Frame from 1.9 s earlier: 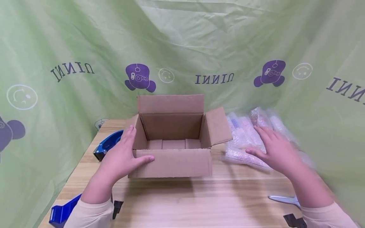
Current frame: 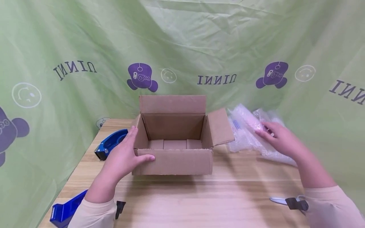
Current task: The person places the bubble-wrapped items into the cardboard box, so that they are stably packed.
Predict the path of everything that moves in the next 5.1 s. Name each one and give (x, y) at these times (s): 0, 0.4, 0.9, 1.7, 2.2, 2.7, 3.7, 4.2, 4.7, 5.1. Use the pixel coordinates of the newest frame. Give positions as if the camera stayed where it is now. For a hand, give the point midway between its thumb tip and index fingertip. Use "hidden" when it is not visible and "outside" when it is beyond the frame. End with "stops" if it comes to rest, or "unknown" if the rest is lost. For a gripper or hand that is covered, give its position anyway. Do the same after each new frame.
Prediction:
pale pink bubble-wrapped item: (252, 124) (240, 98) (198, 88) (177, 119) (177, 122) hidden hidden hidden hidden hidden
right hand: (259, 129) (250, 104) (208, 92) (184, 120) (184, 122) (184, 122) (237, 103) (270, 131) (279, 153) (281, 158)

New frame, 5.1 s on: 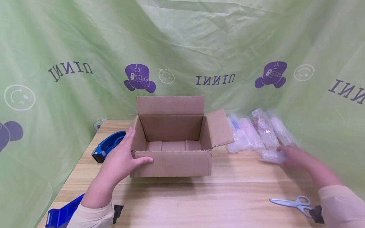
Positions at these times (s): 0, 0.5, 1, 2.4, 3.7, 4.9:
long whitish bubble-wrapped roll: (283, 158) (284, 154) (284, 143) (191, 99) (175, 140) (173, 146)
right hand: (281, 158) (280, 152) (278, 134) (192, 100) (172, 126) (222, 96)

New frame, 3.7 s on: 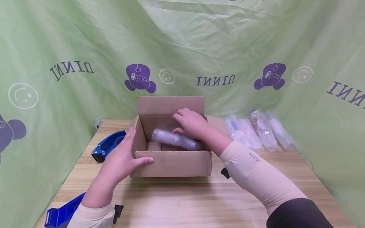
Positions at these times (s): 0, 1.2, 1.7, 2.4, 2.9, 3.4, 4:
flat bubble-wrapped item with label: (237, 139) (237, 139) (237, 139) (234, 137) (234, 137) (239, 125) (237, 99)
right hand: (173, 126) (222, 97) (234, 117) (234, 136) (238, 135) (246, 124) (249, 101)

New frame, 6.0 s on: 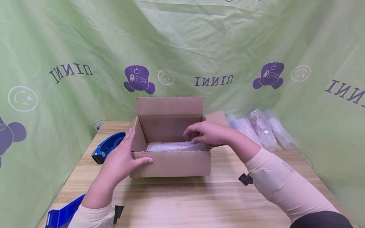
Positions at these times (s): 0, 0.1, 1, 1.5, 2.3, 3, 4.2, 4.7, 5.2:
blue bubble-wrapped item: (233, 122) (233, 122) (233, 122) (233, 122) (237, 130) (239, 129) (224, 91) (197, 90) (177, 112)
right hand: (188, 141) (188, 141) (216, 105) (234, 118) (239, 138) (242, 132) (236, 98) (211, 96) (190, 114)

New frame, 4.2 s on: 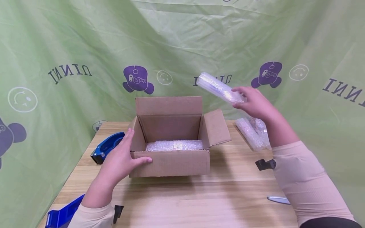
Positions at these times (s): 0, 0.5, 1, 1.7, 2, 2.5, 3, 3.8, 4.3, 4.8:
blue bubble-wrapped item: (222, 91) (195, 89) (175, 112) (172, 132) (173, 135) stops
right hand: (234, 97) (210, 96) (189, 114) (183, 127) (186, 125) (216, 96) (243, 111) (250, 128) (251, 131) (254, 133)

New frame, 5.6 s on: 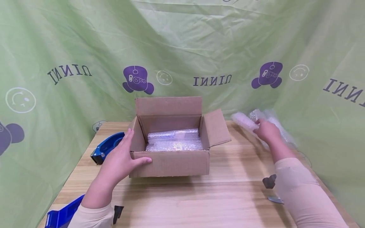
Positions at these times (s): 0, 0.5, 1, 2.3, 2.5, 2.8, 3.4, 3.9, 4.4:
pink bubble-wrapped tube: (249, 124) (243, 108) (220, 95) (175, 142) stops
right hand: (256, 127) (251, 110) (232, 100) (184, 141) (183, 141) (184, 143) (196, 115) (248, 102) (259, 124)

